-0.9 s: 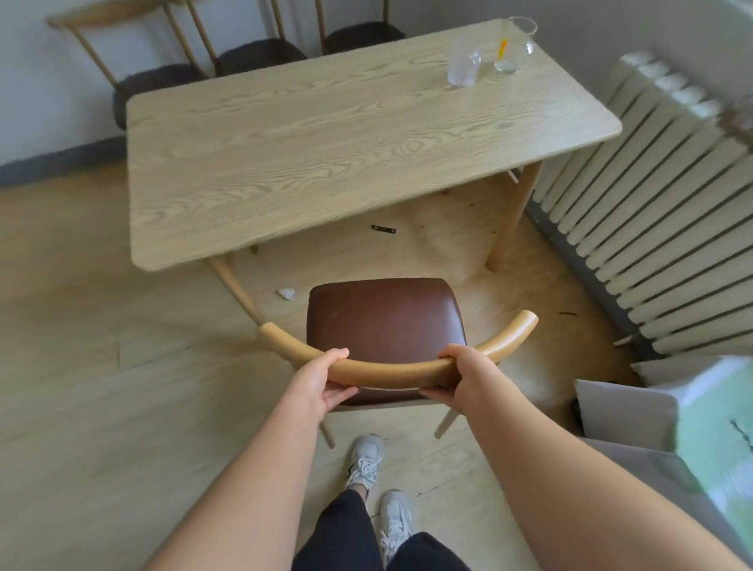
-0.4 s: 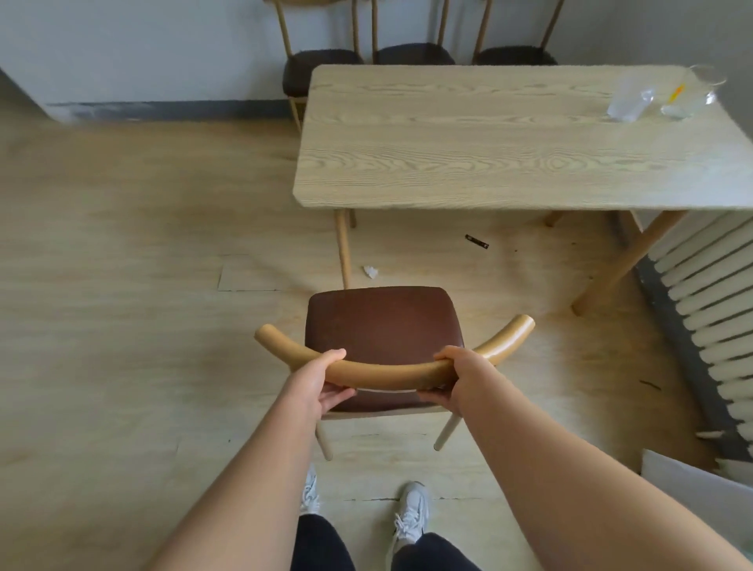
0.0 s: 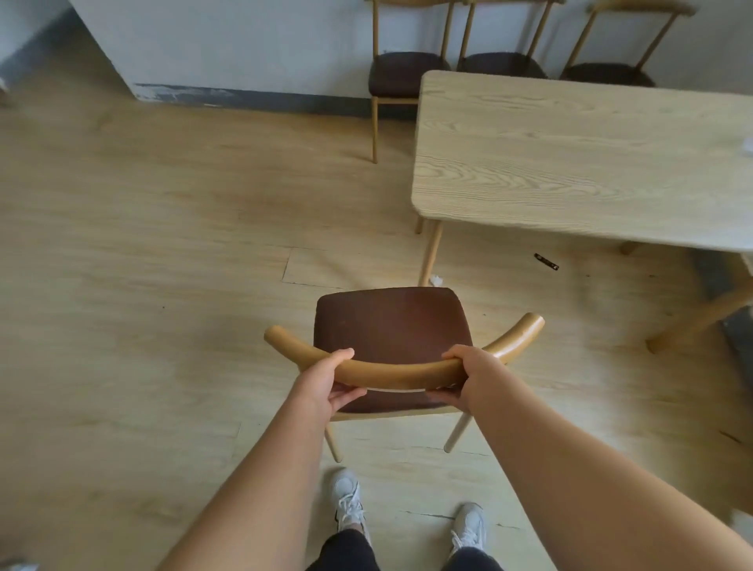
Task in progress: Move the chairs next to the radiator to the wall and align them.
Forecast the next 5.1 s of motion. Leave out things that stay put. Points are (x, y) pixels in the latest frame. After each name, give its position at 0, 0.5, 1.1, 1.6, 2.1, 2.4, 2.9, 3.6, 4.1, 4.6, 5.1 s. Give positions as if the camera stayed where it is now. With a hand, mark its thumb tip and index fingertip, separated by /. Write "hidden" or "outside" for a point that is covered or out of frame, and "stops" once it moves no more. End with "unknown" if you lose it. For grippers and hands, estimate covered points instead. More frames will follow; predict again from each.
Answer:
wooden chair with brown seat: (392, 344) (292, 283) (264, 163) (242, 89) (260, 34) (260, 14) outside outside (280, 12) (281, 22) (277, 20)
left hand: (360, 351)/(342, 366) (254, 281)/(244, 301) (233, 161)/(227, 185) (216, 80)/(212, 102) (240, 28)/(236, 47) (240, 7)/(236, 26) outside/(246, 3) outside/(269, 2) (255, 14)/(255, 26) (253, 24)/(253, 33) (246, 19)/(246, 25)
right hand: (430, 363)/(447, 368) (321, 289)/(346, 296) (288, 161)/(311, 175) (261, 88)/(281, 103) (278, 34)/(292, 49) (276, 14)/(291, 29) outside/(289, 7) outside/(301, 13) (286, 19)/(288, 34) (307, 36)/(317, 51) (279, 37)/(298, 53)

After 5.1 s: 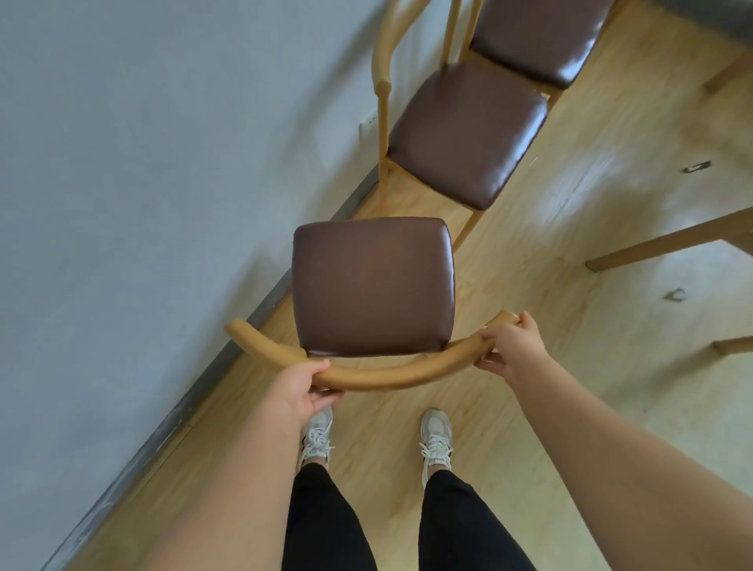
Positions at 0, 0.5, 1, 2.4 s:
wooden chair with brown seat: (374, 300) (340, 305) (359, 322) (300, 222)
left hand: (334, 368)/(328, 370) (254, 307)/(259, 307) (283, 344)/(280, 347) (237, 171)/(238, 148)
right hand: (480, 334)/(517, 313) (372, 407)/(402, 408) (354, 428)/(364, 430) (201, 259)/(213, 250)

